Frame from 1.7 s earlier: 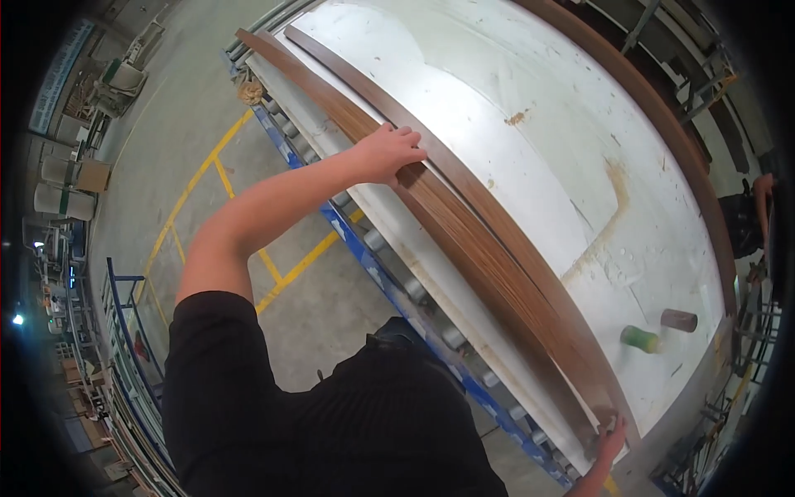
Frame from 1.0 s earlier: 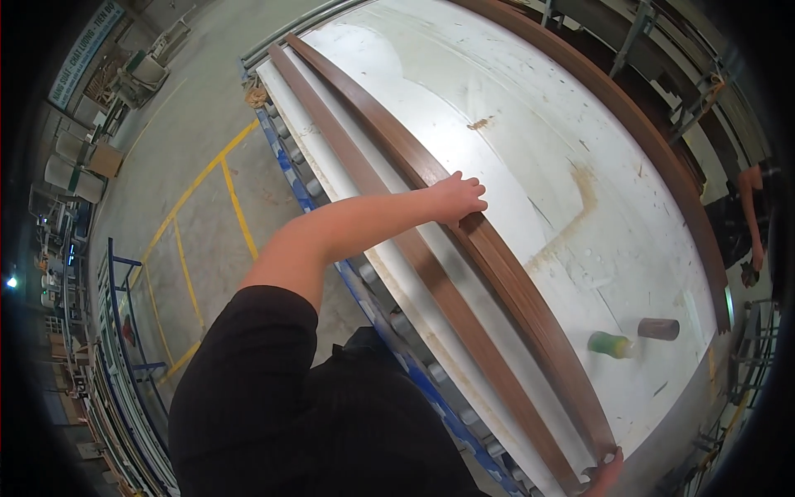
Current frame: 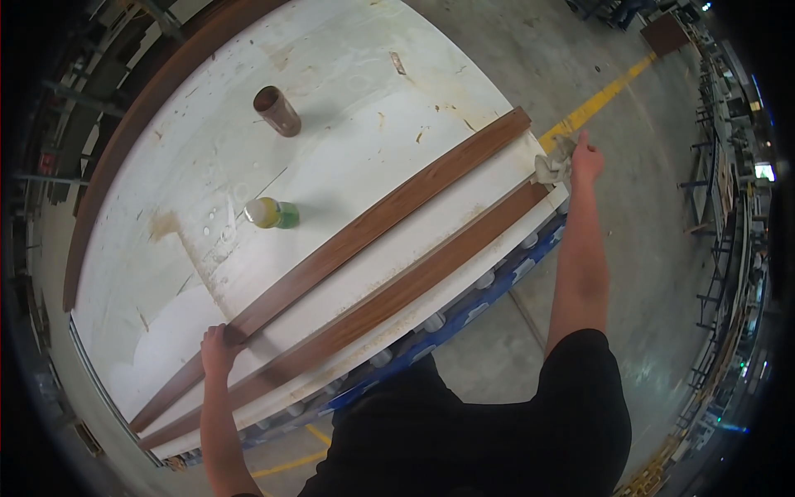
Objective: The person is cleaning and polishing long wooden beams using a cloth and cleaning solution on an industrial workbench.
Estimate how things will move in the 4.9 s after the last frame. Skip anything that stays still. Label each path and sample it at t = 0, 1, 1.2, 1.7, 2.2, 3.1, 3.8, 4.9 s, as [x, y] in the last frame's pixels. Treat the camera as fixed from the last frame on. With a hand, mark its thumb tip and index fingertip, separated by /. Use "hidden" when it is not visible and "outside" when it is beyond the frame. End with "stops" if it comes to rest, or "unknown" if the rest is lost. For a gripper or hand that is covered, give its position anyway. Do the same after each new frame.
long brown wooden beam: [335, 252] [326, 265] [320, 265] [323, 258] [268, 259] stops
shorter brown wooden beam: [360, 318] [360, 318] [360, 318] [360, 318] [321, 339] [325, 339] [271, 379] [258, 367]
grey-green cleaning cloth: [555, 163] [538, 107] [473, 147] [513, 252] [339, 306] [531, 170] [278, 361] [267, 366]
left hand: [241, 350]/[224, 327] [249, 346]/[231, 322] [257, 337]/[237, 313] [286, 306]/[266, 281] [326, 349]/[306, 326] [321, 357]/[296, 334] [315, 384]/[283, 363] [291, 374]/[266, 360]
right hand: [571, 128]/[575, 144] [535, 92]/[542, 90] [481, 142]/[487, 128] [516, 235]/[523, 237] [341, 331]/[335, 315] [525, 184]/[533, 167] [292, 374]/[282, 348] [317, 356]/[298, 329]

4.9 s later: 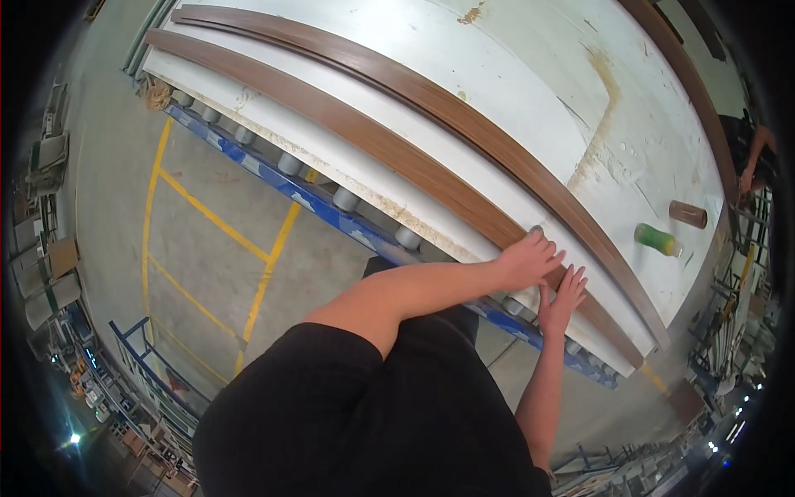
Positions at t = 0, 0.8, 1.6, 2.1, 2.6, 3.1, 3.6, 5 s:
shorter brown wooden beam: [437, 183] [439, 177] [438, 173] [439, 171] [435, 162] [392, 145] [385, 146] [408, 169]
grey-green cleaning cloth: [533, 242] [460, 193] [359, 138] [385, 161] [357, 147] [221, 82] [269, 100] [414, 179]
left hand: [547, 278]/[557, 251] [491, 216]/[486, 184] [389, 124]/[383, 102] [406, 143]/[401, 133] [385, 122]/[383, 96] [232, 49]/[232, 29] [298, 81]/[291, 47] [430, 212]/[456, 159]
right hand: [543, 282]/[573, 263] [579, 317]/[600, 289] [536, 280]/[552, 242] [547, 287]/[561, 255] [544, 282]/[566, 250] [531, 276]/[555, 242] [528, 278]/[557, 248] [498, 260]/[526, 228]

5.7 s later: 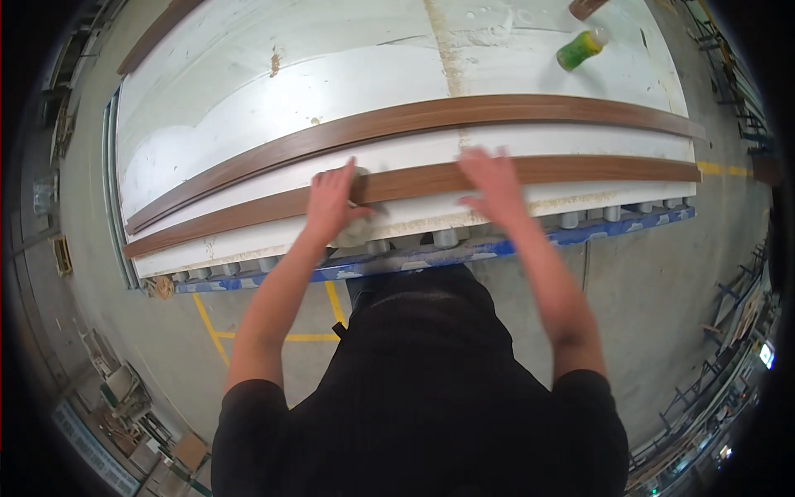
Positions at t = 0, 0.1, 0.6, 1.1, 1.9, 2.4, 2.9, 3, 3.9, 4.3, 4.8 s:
shorter brown wooden beam: [379, 188] [386, 184] [408, 180] [405, 172] [547, 174] [593, 166] [574, 168] [573, 168] [562, 169] [551, 171] [544, 174]
grey-green cleaning cloth: [352, 217] [334, 216] [413, 210] [412, 165] [678, 174] [670, 203] stops
left hand: [370, 216]/[354, 157] [350, 216]/[332, 158] [430, 213]/[430, 144] [352, 214]/[327, 155] [533, 194]/[531, 153] [661, 170]/[656, 162] stops
right hand: [462, 202]/[461, 161] [538, 190]/[543, 152] [461, 195]/[465, 154] [373, 198]/[375, 160] [681, 177]/[684, 163] [669, 177]/[670, 175] [667, 169]/[669, 171] stops

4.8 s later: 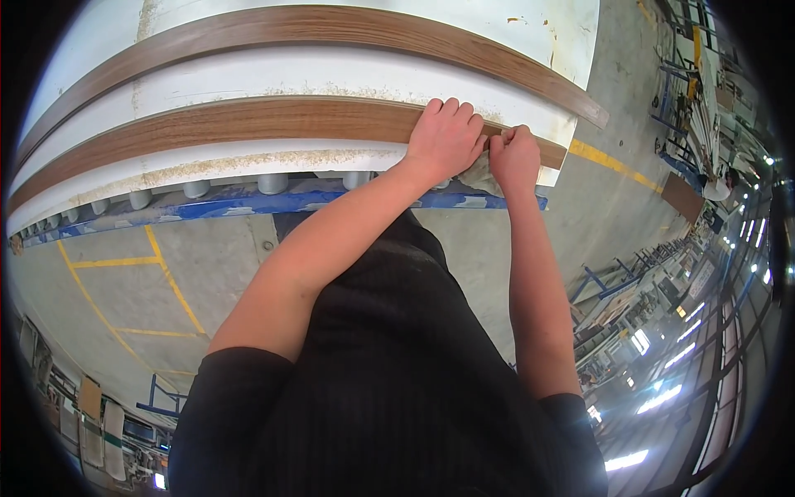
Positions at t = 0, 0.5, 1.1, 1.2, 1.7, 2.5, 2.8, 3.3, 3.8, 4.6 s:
shorter brown wooden beam: [232, 121] [235, 119] [237, 118] [238, 118] [240, 117] [244, 116] [246, 117] [277, 118] [326, 130] [334, 137]
grey-green cleaning cloth: [481, 175] [480, 173] [489, 173] [503, 171] [486, 173] [486, 168] [494, 168] [494, 173] [480, 190] [442, 193]
long beige masking tape strip: [499, 127] [503, 129] [507, 130] [513, 134] [512, 137] [521, 137] [528, 140] [528, 145] [533, 155] [520, 175]
right hand: [497, 137]/[506, 140] [500, 137]/[504, 135] [510, 133]/[519, 134] [528, 132]/[533, 133] [501, 131]/[504, 135] [519, 131]/[521, 137] [536, 138]/[533, 143] [536, 150]/[533, 154] [518, 143]/[496, 144] [486, 142]/[473, 135]

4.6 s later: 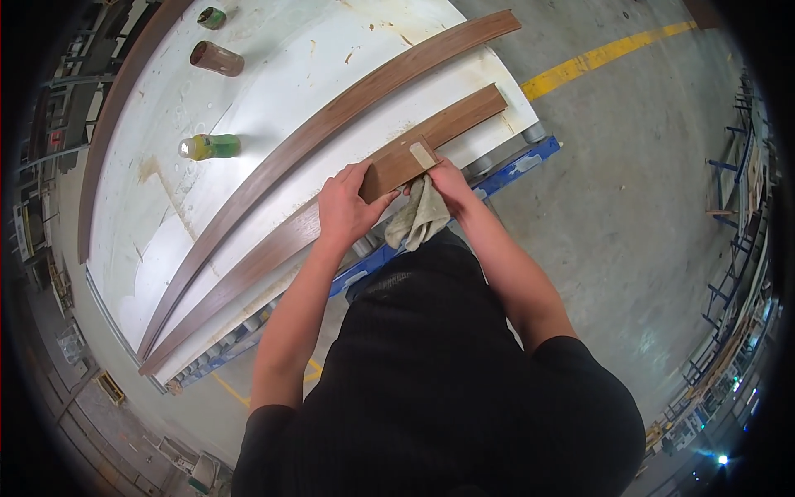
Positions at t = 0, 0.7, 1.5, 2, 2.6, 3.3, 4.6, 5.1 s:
shorter brown wooden beam: [283, 242] [273, 227] [276, 241] [280, 237] [263, 249] stops
grey-green cleaning cloth: [419, 216] [469, 210] [510, 197] [570, 201] [440, 189] [462, 180] [472, 186] [469, 187]
long beige masking tape strip: [453, 152] [467, 170] [499, 165] [547, 145] stops
left hand: [393, 196]/[369, 165] [384, 173]/[361, 141] [397, 182]/[378, 153] [391, 182]/[370, 153] [394, 183]/[378, 153] [397, 181]/[382, 153] [404, 184]/[388, 157] [402, 185]/[386, 157]
right hand: [417, 153]/[405, 156] [470, 170]/[472, 167] [508, 163]/[510, 148] [584, 175]/[591, 159] [429, 146]/[438, 138] [437, 154]/[441, 149] [445, 150]/[445, 140] [443, 158]/[447, 151]

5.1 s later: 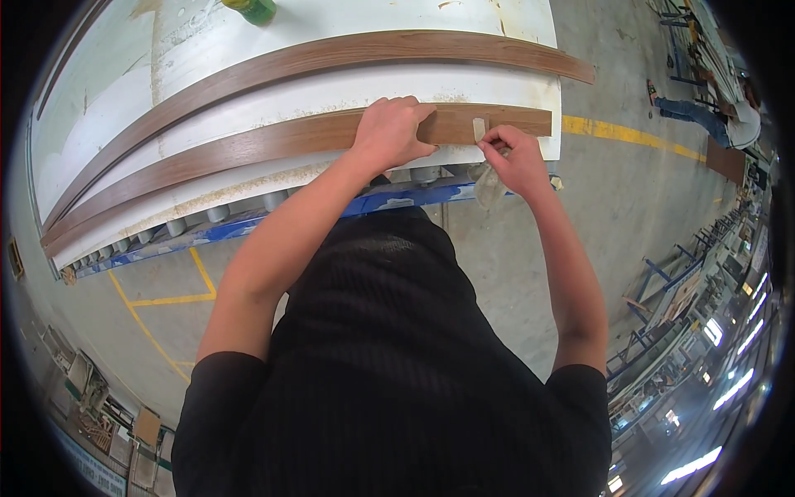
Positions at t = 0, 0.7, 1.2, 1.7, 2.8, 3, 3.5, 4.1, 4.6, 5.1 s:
shorter brown wooden beam: [241, 149] [241, 150] [240, 148] [239, 150] [239, 146] [240, 144] [238, 144] [241, 132] [255, 142] [279, 140]
grey-green cleaning cloth: [489, 184] [491, 185] [484, 186] hidden [472, 174] [475, 172] [481, 170] [496, 148] [594, 208] hidden
short beige masking tape strip: [479, 129] [481, 136] [480, 128] [478, 126] [476, 123] [479, 121] [480, 119] [493, 99] [608, 171] [556, 183]
left hand: [431, 148]/[428, 114] [431, 154]/[430, 119] [433, 148]/[430, 114] [432, 146]/[432, 114] [429, 142]/[429, 112] [430, 140]/[429, 109] [428, 138]/[429, 108] [431, 126]/[433, 91] [414, 143]/[418, 111] [407, 146]/[407, 107]
right hand: [482, 146]/[487, 142] [488, 142]/[490, 135] [481, 145]/[483, 143] [481, 145]/[486, 138] [480, 137]/[483, 135] [482, 134]/[486, 134] [491, 124]/[496, 123] [511, 95]/[514, 97] [613, 175]/[615, 178] [554, 183]/[556, 185]

